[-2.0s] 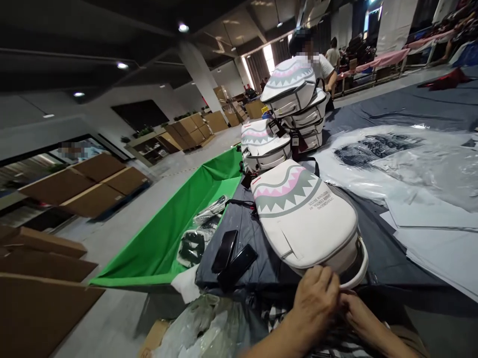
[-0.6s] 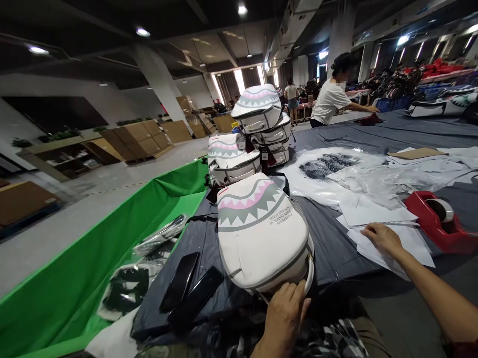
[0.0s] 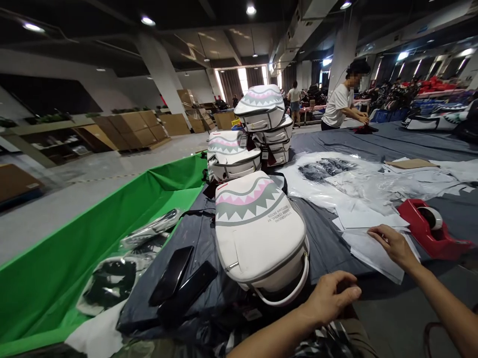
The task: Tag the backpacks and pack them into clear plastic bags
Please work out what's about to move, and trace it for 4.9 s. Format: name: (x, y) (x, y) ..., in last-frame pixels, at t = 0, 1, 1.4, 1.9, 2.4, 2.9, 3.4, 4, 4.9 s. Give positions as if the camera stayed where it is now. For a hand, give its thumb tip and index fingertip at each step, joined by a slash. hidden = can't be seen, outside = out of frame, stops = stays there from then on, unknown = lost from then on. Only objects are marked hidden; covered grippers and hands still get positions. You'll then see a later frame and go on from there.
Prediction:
white tissue paper sheet: (377, 254) (280, 314) (283, 305) (306, 287) (303, 277) (288, 294) (285, 287) (253, 285) (270, 296)
left hand: (363, 288)/(358, 279) (254, 289)/(255, 300) (283, 305)/(285, 303) (281, 303)/(286, 298) (283, 298)/(288, 294) (274, 311)/(285, 297) (271, 299)/(274, 289) (240, 272)/(240, 284) (263, 301)/(259, 286)
right hand: (368, 233)/(368, 235) (299, 280)/(297, 274) (300, 281)/(297, 281) (320, 257)/(321, 264) (316, 256)/(319, 256) (311, 274)/(304, 274) (309, 265)/(307, 267) (281, 264)/(281, 261) (292, 274)/(283, 270)

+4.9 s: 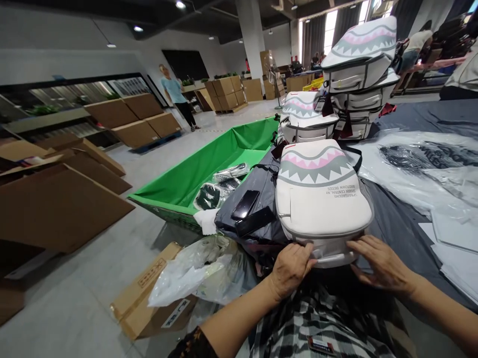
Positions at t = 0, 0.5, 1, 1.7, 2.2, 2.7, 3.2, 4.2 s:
white shark-mouth backpack: (323, 199) (322, 199) (324, 200) (326, 196) (335, 199) stops
white tissue paper sheet: (331, 259) (332, 257) (334, 258) (330, 264) (325, 266) (346, 258) (347, 254) (346, 259)
left hand: (316, 260)/(314, 246) (318, 255)/(313, 255) (321, 263)/(315, 256) (315, 273)/(312, 271) (311, 291)/(316, 290) (348, 265)/(335, 278) (350, 275)/(337, 278) (357, 250)/(352, 261)
right hand: (351, 253)/(343, 245) (351, 244)/(350, 252) (346, 243)/(347, 252) (346, 246)/(348, 252) (362, 271)/(353, 270) (360, 242)/(357, 248) (367, 238)/(357, 242) (353, 258)/(344, 254)

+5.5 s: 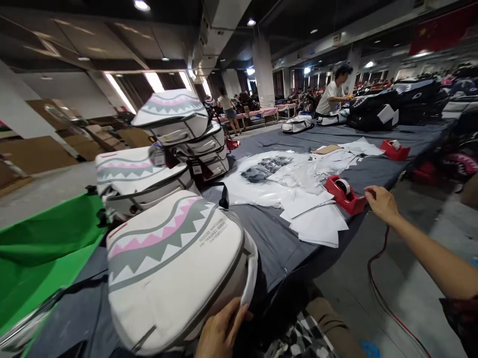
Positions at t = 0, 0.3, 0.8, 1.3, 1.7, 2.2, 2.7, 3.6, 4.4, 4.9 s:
white shark-mouth backpack: (179, 271) (189, 261) (193, 260) (190, 264) (195, 259) (195, 257) (197, 259) (194, 260) (198, 257) (191, 251)
white tissue paper sheet: (249, 283) (254, 271) (252, 274) (252, 288) (252, 286) (252, 288) (251, 289) (256, 280) (249, 302) (249, 302)
piece of clear tape: hidden (361, 194) (366, 206) (267, 304) (262, 297) (268, 299) (254, 302) (252, 292) hidden hidden
left hand: (247, 300)/(248, 308) (255, 289)/(257, 294) (256, 293)/(256, 298) (273, 316)/(258, 309) (264, 302)/(257, 304) (267, 312)/(258, 310) (254, 295)/(256, 307) (251, 301)/(255, 286) (139, 314)/(114, 313) (234, 291)/(253, 277)
right hand: (364, 193)/(360, 191) (355, 190)/(357, 196) (361, 194)/(368, 203) (266, 291)/(269, 300) (260, 289)/(261, 296) (269, 288)/(270, 298) (256, 297)/(257, 307) (267, 288)/(262, 285) (249, 248)/(259, 253) (88, 251)/(114, 239)

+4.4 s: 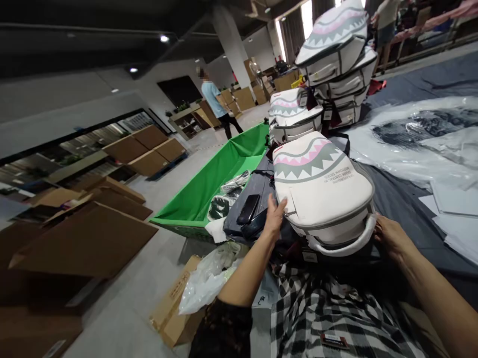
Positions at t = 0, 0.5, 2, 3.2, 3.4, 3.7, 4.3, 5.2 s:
white shark-mouth backpack: (323, 191) (342, 181) (318, 184) stops
white tissue paper sheet: (345, 250) (345, 250) (295, 229) (297, 239) stops
white tissue paper sheet: hidden hidden outside (436, 297) (415, 315) (399, 307) (376, 288) (338, 267)
dark red hang tag: hidden (332, 263) (332, 263) (332, 263) (332, 263) (330, 261) (366, 293) (364, 279)
left hand: (286, 201)/(274, 193) (353, 234)/(367, 237) (307, 235)/(304, 244) (438, 296)/(417, 277) (412, 293)/(401, 292) (332, 261)/(327, 249) (340, 262)/(342, 263) (320, 240)/(321, 241)
right hand: (366, 212)/(371, 223) (297, 148)/(307, 147) (368, 256)/(364, 250) (428, 271)/(430, 270) (402, 292)/(400, 274) (387, 275)/(378, 271) (344, 243)/(355, 255) (332, 236)/(331, 234)

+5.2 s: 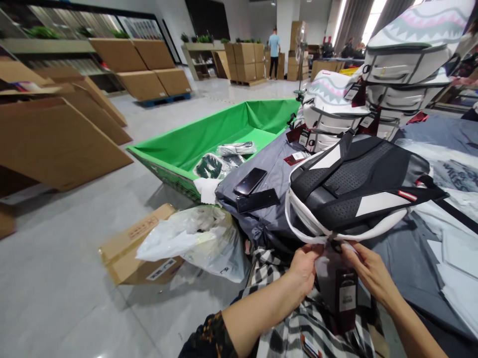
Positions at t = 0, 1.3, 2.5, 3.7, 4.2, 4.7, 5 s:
white tissue paper sheet: (335, 278) (331, 279) (334, 281) hidden hidden (347, 282) (345, 283)
dark red hang tag: (346, 295) hidden (333, 298) hidden hidden hidden (331, 299)
piece of clear tape: hidden hidden hidden hidden outside outside (339, 257)
left hand: (329, 247)/(325, 247) (331, 248)/(327, 246) (340, 254)/(342, 251) unknown
right hand: (343, 248)/(337, 243) (337, 250)/(337, 245) (337, 246)/(337, 253) outside outside outside (348, 257)/(350, 267)

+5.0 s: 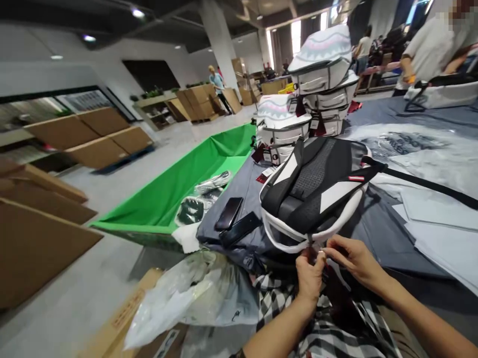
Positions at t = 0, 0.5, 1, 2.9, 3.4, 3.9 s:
white shark-mouth backpack: (315, 189) (315, 189) (315, 189) (331, 218) (326, 214) (320, 204)
left hand: (327, 248)/(325, 249) (317, 243)/(323, 242) (322, 243)/(323, 241) (268, 139)/(269, 146) (272, 135)/(267, 146) (273, 134)/(273, 143)
right hand: (324, 249)/(333, 257) (325, 245)/(330, 252) (324, 249)/(320, 245) unknown

